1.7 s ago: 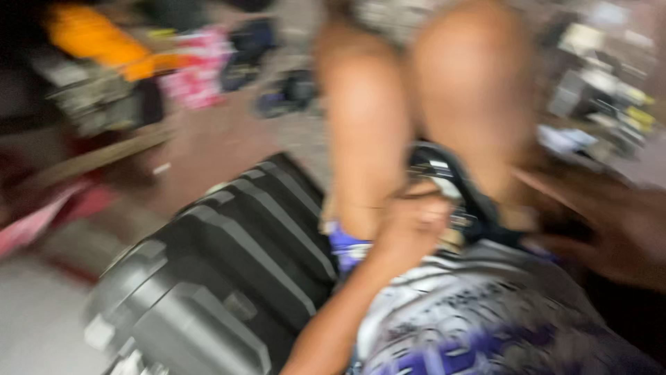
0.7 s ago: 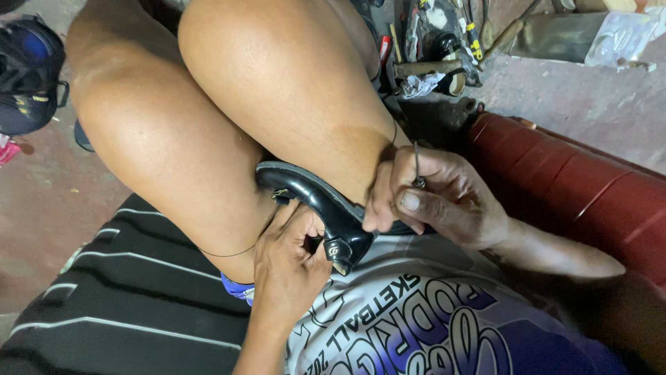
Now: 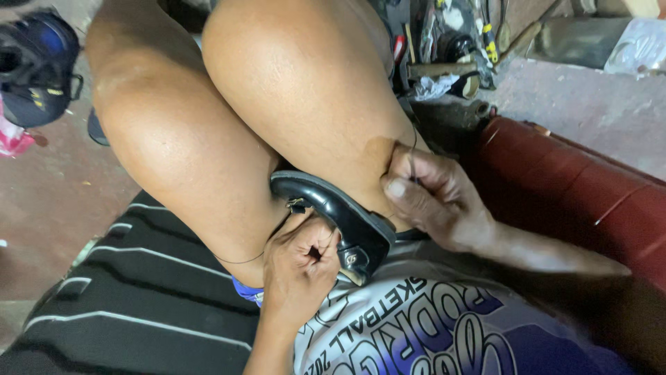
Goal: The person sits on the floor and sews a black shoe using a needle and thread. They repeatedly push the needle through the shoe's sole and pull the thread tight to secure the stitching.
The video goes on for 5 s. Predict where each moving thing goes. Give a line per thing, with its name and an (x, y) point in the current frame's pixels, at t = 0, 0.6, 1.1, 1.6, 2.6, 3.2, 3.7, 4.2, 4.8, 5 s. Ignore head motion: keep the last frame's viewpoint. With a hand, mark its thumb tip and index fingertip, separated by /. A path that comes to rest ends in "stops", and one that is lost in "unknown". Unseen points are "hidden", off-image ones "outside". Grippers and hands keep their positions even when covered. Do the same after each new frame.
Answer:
black leather strap shoe: (336, 219) (324, 210) (332, 215) (320, 211) (324, 207) (330, 208) (331, 206) (331, 206) (330, 212) (331, 211)
wooden-handled sewing awl: (414, 175) (390, 203) (403, 170) (395, 186) (377, 208) (380, 215) (378, 213) (371, 212) (394, 206) (396, 208)
black sewing thread: (241, 261) (243, 259) (238, 255) (231, 239) (232, 245) (238, 240) (237, 240) (243, 241) (293, 236) (242, 242)
left hand: (334, 232)/(314, 250) (329, 220)/(315, 245) (317, 227)/(318, 223) (331, 230)/(321, 238) (318, 219)/(324, 213) (343, 227)/(330, 215) (345, 228)/(328, 214) (341, 228)/(328, 211) (275, 249)/(271, 245) (138, 270)/(131, 269)
right hand: (395, 186)/(409, 203) (369, 215)/(388, 221) (397, 177)/(402, 202) (408, 190)/(387, 178) (401, 216)/(373, 203) (395, 209)/(375, 208) (396, 210)/(384, 209) (384, 207)/(390, 210) (383, 212)/(386, 211) (390, 216)/(384, 208)

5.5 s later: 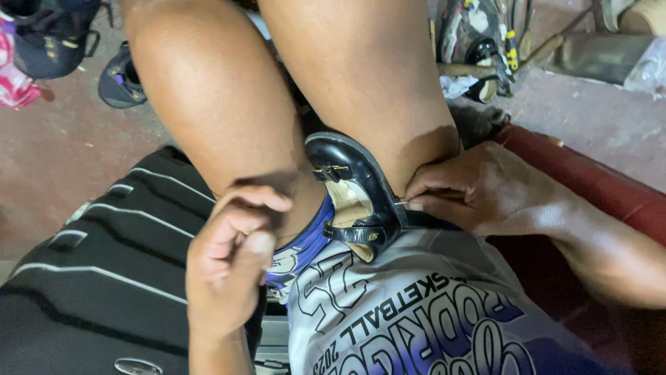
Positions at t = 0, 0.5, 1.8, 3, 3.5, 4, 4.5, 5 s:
black leather strap shoe: (356, 194) (353, 195) (351, 197) (349, 161) (345, 159) (333, 165) (330, 175) (320, 173)
wooden-handled sewing awl: (416, 199) (410, 199) (425, 185) (446, 184) (514, 184) (403, 193) (398, 194) (394, 196)
black sewing thread: (297, 221) (247, 202) (245, 214) (272, 200) (274, 195) (263, 197) (264, 202) (252, 203)
left hand: (261, 231)/(267, 232) (347, 204)/(347, 201) (359, 207)/(355, 203) (405, 203)/(402, 187) (390, 222)/(395, 165) (419, 225)/(384, 123) (412, 221)/(361, 117) (400, 216)/(354, 118)
right hand: (416, 205)/(410, 197) (410, 203)/(411, 197) (440, 187)/(455, 165) (438, 204)/(452, 184) (488, 229)/(487, 222) (398, 204)/(401, 191) (580, 67)/(561, 53) (419, 202)/(387, 171)

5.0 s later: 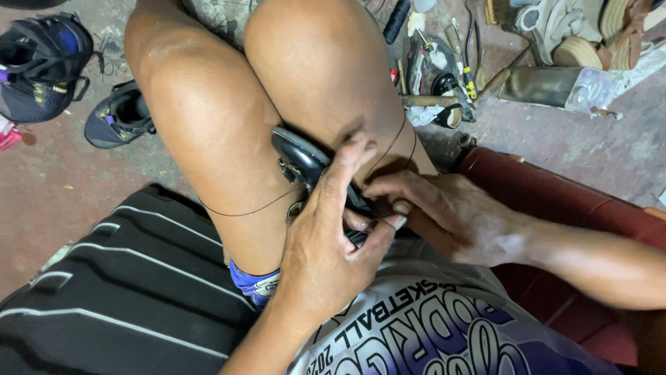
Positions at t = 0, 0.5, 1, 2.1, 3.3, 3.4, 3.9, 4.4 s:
black leather strap shoe: (319, 184) (334, 191) (337, 190) (335, 210) (342, 216) (341, 216) (349, 220) (346, 219)
wooden-handled sewing awl: (381, 209) (377, 211) (404, 195) (403, 204) (416, 222) (408, 225) (420, 209) (434, 196)
black sewing thread: (252, 211) (406, 153) (283, 210) (246, 222) (254, 217) (254, 217) (265, 216) (266, 217)
left hand: (388, 225)/(353, 137) (303, 212)/(302, 192) (275, 224)/(264, 217) (309, 239)/(311, 221) (339, 222)/(306, 251) (338, 222)/(308, 250) (326, 228)/(321, 241) (344, 234)/(334, 237)
right hand: (403, 216)/(375, 186) (355, 248)/(367, 175) (371, 239)/(370, 199) (374, 254)/(364, 211) (408, 253)/(386, 188) (392, 259)/(380, 191) (418, 221)/(424, 212) (421, 207)/(426, 225)

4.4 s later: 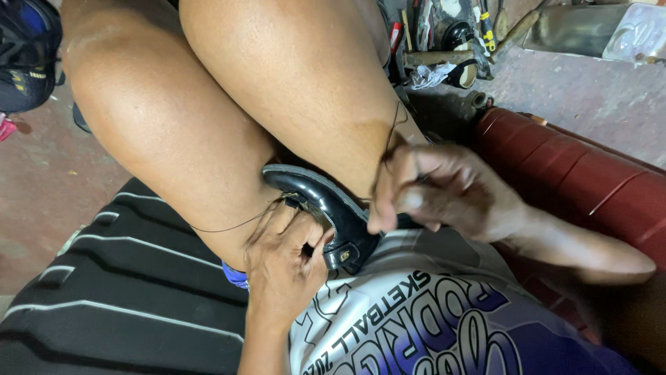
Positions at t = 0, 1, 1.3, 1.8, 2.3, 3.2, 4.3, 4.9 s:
black leather strap shoe: (328, 214) (321, 203) (317, 202) (317, 200) (314, 200) (317, 194) (315, 195) (320, 202)
wooden-handled sewing awl: (418, 182) (409, 127) (377, 207) (364, 210) (360, 205) (360, 200) hidden (370, 202)
left hand: (328, 229)/(316, 235) (332, 224)/(315, 230) (324, 227)/(318, 228) (324, 225)/(318, 224) (324, 224)/(313, 223) (330, 217)/(322, 199) (335, 220)/(326, 199) (216, 245)/(209, 236)
right hand: (404, 196)/(411, 215) (413, 149)/(397, 139) (401, 203)/(373, 199) (389, 213)/(350, 200) (392, 224)/(357, 194) (389, 204)/(359, 184) (357, 203)/(366, 201) (376, 208)/(369, 198)

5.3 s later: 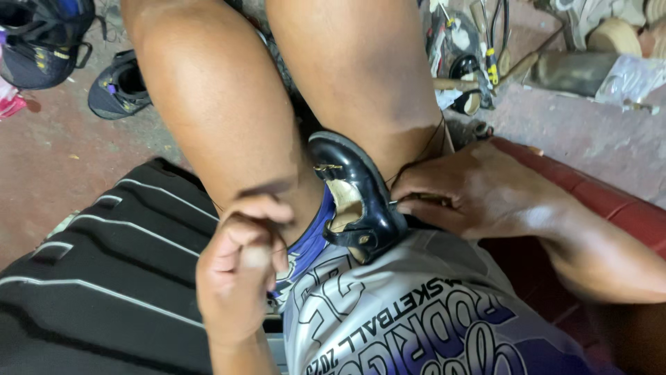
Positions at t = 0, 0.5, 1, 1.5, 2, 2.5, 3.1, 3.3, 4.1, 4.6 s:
black leather strap shoe: (357, 196) (356, 206) (354, 202) (357, 200) (354, 202) (345, 188) (355, 192) stops
wooden-handled sewing awl: (414, 199) (396, 212) (387, 208) (396, 209) (473, 156) (441, 188) (419, 203) (411, 211) hidden hidden
black sewing thread: (297, 219) (255, 214) (251, 205) (252, 211) (245, 219) (261, 211) (266, 196) stops
left hand: (270, 239)/(275, 246) (340, 208)/(344, 202) (354, 216)/(355, 211) (357, 214)/(355, 209) (348, 214)/(349, 203) (413, 200)/(407, 186) (371, 204)/(365, 193) (362, 215)/(359, 187) (421, 241)/(371, 134) (415, 228)/(362, 124)
right hand: (407, 207)/(399, 197) (402, 216)/(396, 202) (405, 211)/(395, 200) (413, 213)/(433, 190) (473, 169)/(524, 161) (454, 198)/(471, 157) (399, 238)/(380, 167) (401, 225)/(392, 189) (481, 127)/(471, 113) (465, 179)/(435, 166)

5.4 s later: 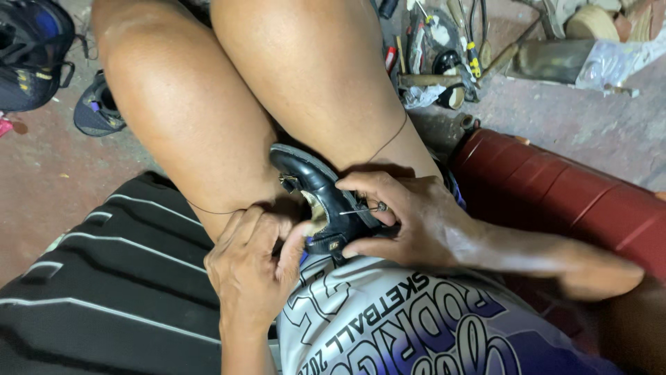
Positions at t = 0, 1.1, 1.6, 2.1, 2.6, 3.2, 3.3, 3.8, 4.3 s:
black leather strap shoe: (323, 200) (322, 199) (329, 202) (328, 201) (328, 198) (327, 205) (327, 207) (326, 215) (339, 206)
wooden-handled sewing awl: (377, 207) (379, 194) (389, 197) (380, 207) (366, 195) (443, 176) (438, 173) (386, 197) (407, 167)
black sewing thread: (219, 213) (214, 211) (275, 218) (220, 229) (224, 229) (228, 233) (230, 235) (229, 241) (226, 233)
left hand: (308, 220)/(282, 234) (323, 217)/(291, 228) (250, 222)/(242, 216) (332, 216)/(308, 220) (330, 204)/(308, 226) (327, 223)/(313, 218) (329, 223)/(317, 217) (334, 227)/(324, 232) (351, 234)/(332, 223)
right hand: (354, 252)/(345, 179) (358, 243)/(344, 173) (365, 245)/(354, 175) (360, 252)/(346, 166) (373, 241)/(362, 166) (409, 190)/(417, 198) (417, 190)/(422, 208) (358, 208)/(386, 211) (388, 172)/(394, 192)

